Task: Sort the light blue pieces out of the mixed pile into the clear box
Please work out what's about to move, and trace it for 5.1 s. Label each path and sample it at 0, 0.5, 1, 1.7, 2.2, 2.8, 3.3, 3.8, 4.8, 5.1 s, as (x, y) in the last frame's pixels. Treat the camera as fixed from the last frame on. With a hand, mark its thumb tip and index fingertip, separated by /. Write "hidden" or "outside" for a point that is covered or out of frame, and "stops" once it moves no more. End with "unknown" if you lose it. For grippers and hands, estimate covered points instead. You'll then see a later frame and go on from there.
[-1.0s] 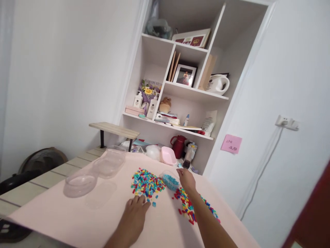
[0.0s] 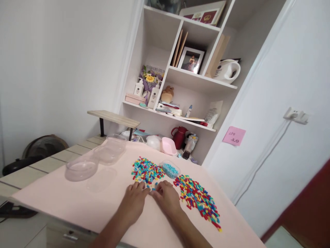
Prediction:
left hand: (142, 196)/(151, 191) (142, 196)/(150, 194) (140, 195)/(149, 191) (137, 191)/(147, 189) (135, 189)/(143, 190) (137, 194)/(147, 187) stops
right hand: (153, 193)/(156, 194) (160, 191)/(155, 188) (165, 178)/(162, 179) (167, 169)/(162, 168) (155, 186)/(147, 185) (162, 186)/(154, 185) (160, 187)/(151, 183) (147, 196)/(150, 188) (183, 183)/(177, 180) (167, 177)/(160, 174)

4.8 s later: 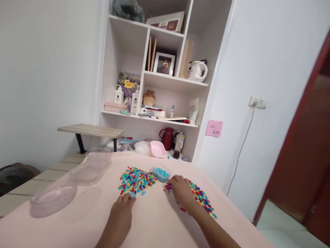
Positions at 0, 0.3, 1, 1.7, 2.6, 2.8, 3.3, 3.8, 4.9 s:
right hand: (174, 187)/(168, 185) (158, 184)/(150, 183) (149, 197)/(145, 195) (165, 165)/(163, 164) unknown

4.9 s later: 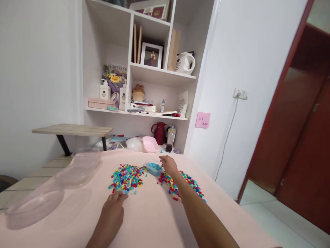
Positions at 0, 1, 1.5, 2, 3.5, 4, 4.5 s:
left hand: (115, 208)/(127, 197) (117, 209)/(129, 198) (116, 207)/(128, 201) (117, 206)/(129, 201) (109, 210)/(123, 194) unknown
right hand: (162, 159)/(158, 157) (140, 195)/(134, 193) (146, 181)/(145, 183) (163, 164)/(158, 162) (141, 192)/(136, 185) (139, 187)/(134, 182) (143, 183)/(136, 181)

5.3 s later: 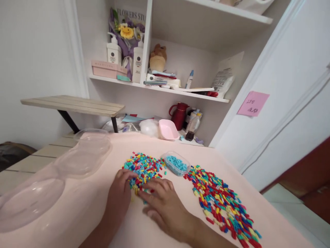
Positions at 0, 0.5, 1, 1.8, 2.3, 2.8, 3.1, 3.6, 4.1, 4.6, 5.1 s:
dark blue brick: hidden hidden hidden (159, 202) (159, 202) (159, 202) (159, 202) (158, 203) (164, 197) (166, 199) (168, 201)
left hand: (130, 181)/(139, 179) (132, 183)/(140, 184) (136, 191)/(151, 192) (133, 184)/(141, 185) (134, 185)/(143, 190) (137, 185)/(143, 190) stops
right hand: (149, 213)/(139, 195) (169, 184)/(160, 183) (168, 194)/(158, 187) (169, 198)/(164, 201) (165, 198)/(155, 188) (172, 181)/(167, 180) (192, 165)/(186, 157) (154, 218)/(149, 197) (170, 198)/(157, 189) (167, 204)/(169, 203) (163, 197)/(157, 200)

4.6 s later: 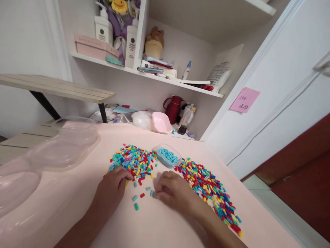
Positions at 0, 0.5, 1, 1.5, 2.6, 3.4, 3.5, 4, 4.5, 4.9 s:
left hand: (126, 177)/(132, 182) (126, 177)/(132, 183) (128, 177)/(132, 182) (124, 177)/(131, 181) (123, 176)/(128, 181) (123, 177)/(130, 182) (123, 177)/(130, 182) (125, 176)/(129, 181) (119, 173)/(127, 176) (122, 173)/(127, 177)
right hand: (156, 195)/(158, 194) (152, 189)/(146, 192) (179, 157)/(176, 155) (158, 183)/(151, 184) (183, 156)/(178, 149) (141, 202)/(131, 195) (139, 201)/(130, 200) (179, 156)/(176, 149) (132, 215)/(129, 202) (158, 187)/(156, 187)

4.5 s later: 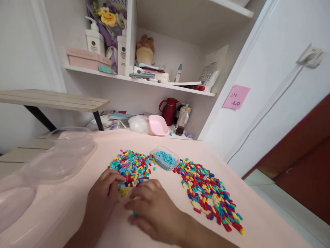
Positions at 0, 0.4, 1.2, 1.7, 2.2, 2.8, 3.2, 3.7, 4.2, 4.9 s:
left hand: (116, 181)/(124, 183) (118, 180)/(124, 184) (121, 187)/(137, 177) (123, 193)/(143, 188) (123, 191)/(138, 184) (124, 186)/(136, 183) (123, 182)/(133, 181) (121, 180)/(129, 178) (115, 180)/(125, 178) (101, 168)/(103, 159)
right hand: (130, 224)/(127, 211) (157, 192)/(155, 193) (152, 181)/(142, 178) (159, 182)/(150, 180) (158, 182)/(152, 184) (153, 187)/(149, 187) (176, 156)/(172, 151) (169, 174)/(162, 171) (152, 197)/(143, 179) (159, 179)/(152, 171)

